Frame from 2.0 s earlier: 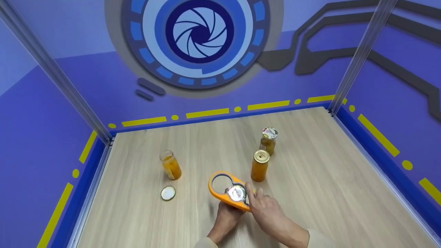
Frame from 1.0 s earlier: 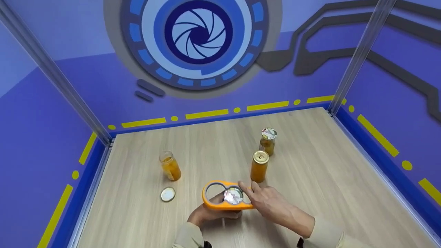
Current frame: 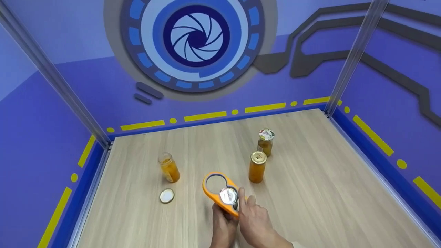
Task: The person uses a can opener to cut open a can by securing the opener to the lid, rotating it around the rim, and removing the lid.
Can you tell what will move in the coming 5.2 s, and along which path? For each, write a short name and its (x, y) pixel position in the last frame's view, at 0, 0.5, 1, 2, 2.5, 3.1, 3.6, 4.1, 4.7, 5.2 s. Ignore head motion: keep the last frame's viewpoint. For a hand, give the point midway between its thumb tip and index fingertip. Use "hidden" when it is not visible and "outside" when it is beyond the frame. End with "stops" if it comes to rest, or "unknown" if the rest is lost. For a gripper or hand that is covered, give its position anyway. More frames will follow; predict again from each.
orange jar opener: (225, 194) (225, 194) (225, 195) (223, 198) (223, 195) (231, 191) (237, 193) (240, 198) (244, 199) (245, 199)
dark jam jar with pink label: hidden hidden hidden hidden hidden (221, 199) (215, 189) (208, 177) (206, 166) (204, 159)
white patterned jar lid: (228, 196) (228, 196) (229, 197) (226, 198) (226, 194) (233, 191) (241, 194) (243, 198) (247, 199) (249, 200)
right hand: (245, 204) (244, 202) (245, 200) (242, 194) (241, 191) (249, 190) (256, 193) (259, 197) (263, 199) (265, 200)

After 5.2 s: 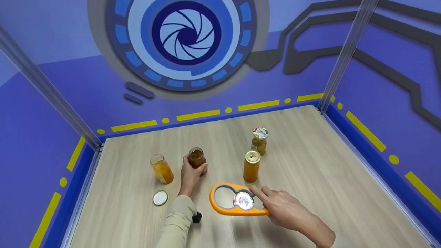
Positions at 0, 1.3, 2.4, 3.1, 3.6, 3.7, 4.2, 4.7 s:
orange jar opener: (240, 200) (239, 199) (231, 200) (228, 208) (226, 212) (226, 213) (227, 215) (228, 217)
white patterned jar lid: (243, 200) (242, 199) (234, 201) (231, 208) (230, 212) (230, 212) (231, 215) (232, 216)
left hand: (201, 161) (195, 162) (216, 189) (225, 202) (232, 206) (232, 206) (233, 207) (235, 212)
right hand: (259, 200) (258, 199) (250, 200) (247, 206) (245, 209) stops

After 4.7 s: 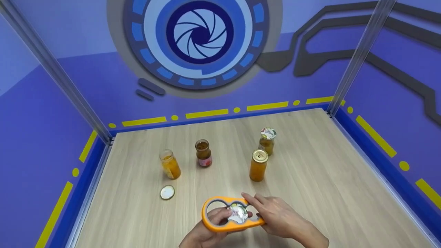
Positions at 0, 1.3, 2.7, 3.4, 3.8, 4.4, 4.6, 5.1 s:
orange jar opener: (234, 214) (237, 209) (247, 205) (249, 205) (250, 205) (251, 205) (251, 205) (256, 204)
white patterned jar lid: (238, 214) (224, 211) (201, 176) (206, 177) (206, 179) (205, 183) stops
left hand: (241, 209) (222, 202) (205, 174) (210, 177) (211, 180) (211, 184) (211, 184) (212, 179)
right hand: (252, 209) (255, 206) (264, 206) (267, 207) (267, 208) (268, 208) (268, 208) (272, 208)

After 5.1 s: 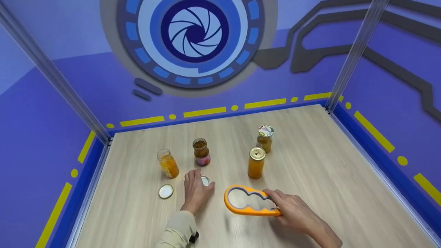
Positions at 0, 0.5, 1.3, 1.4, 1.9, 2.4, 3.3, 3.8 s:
orange jar opener: (254, 201) (260, 205) (269, 205) (270, 205) (273, 205) (273, 201) (267, 190) (253, 183)
tall orange jam jar: (256, 165) (256, 165) (256, 165) (256, 165) (255, 165) (250, 169) (231, 185) (230, 193)
gold jar lid: (257, 153) (257, 153) (257, 153) (257, 153) (257, 154) (251, 158) (231, 174) (230, 182)
left hand: (211, 178) (226, 172) (256, 162) (257, 162) (261, 160) (255, 164) (236, 179) (235, 186)
right hand: (270, 205) (275, 208) (283, 210) (284, 210) (286, 210) (286, 207) (280, 197) (267, 189)

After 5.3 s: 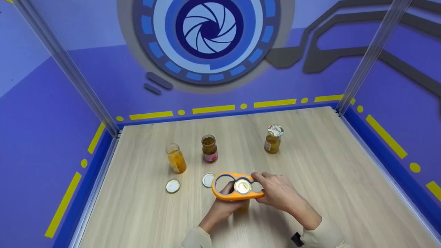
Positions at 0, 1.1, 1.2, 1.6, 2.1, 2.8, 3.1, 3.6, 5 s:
orange jar opener: (240, 187) (236, 183) (236, 183) (238, 187) (239, 197) (239, 196) (237, 191) (235, 189) (237, 192)
tall orange jam jar: (241, 199) (238, 197) (239, 197) (241, 201) (242, 210) (241, 209) stops
gold jar lid: (243, 186) (240, 185) (240, 185) (242, 188) (243, 197) (243, 196) (240, 192) stops
left hand: (248, 190) (244, 189) (244, 188) (252, 193) (253, 209) (247, 204) (238, 197) (239, 204) (249, 201)
right hand: (256, 190) (255, 196) (255, 197) (262, 197) (264, 198) (264, 201) (262, 202) (258, 204) (262, 198)

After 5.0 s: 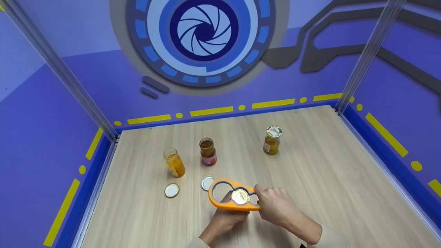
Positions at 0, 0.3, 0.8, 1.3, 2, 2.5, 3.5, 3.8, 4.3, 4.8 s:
orange jar opener: (236, 196) (237, 198) (237, 199) (236, 204) (256, 189) (270, 184) (278, 182) (279, 183) (279, 183) (276, 184)
tall orange jam jar: (239, 210) (239, 211) (240, 212) (240, 217) (239, 216) (239, 204) (240, 170) (239, 160) (237, 145) (236, 142)
gold jar lid: (240, 196) (240, 198) (240, 199) (240, 203) (259, 191) (275, 185) (282, 185) (283, 185) (283, 185) (279, 186)
left hand: (248, 205) (247, 205) (247, 207) (245, 213) (243, 214) (245, 202) (243, 167) (241, 158) (234, 151) (246, 162)
right hand: (261, 201) (260, 201) (260, 202) (261, 204) (278, 199) (292, 196) (298, 196) (299, 196) (300, 198) (296, 197)

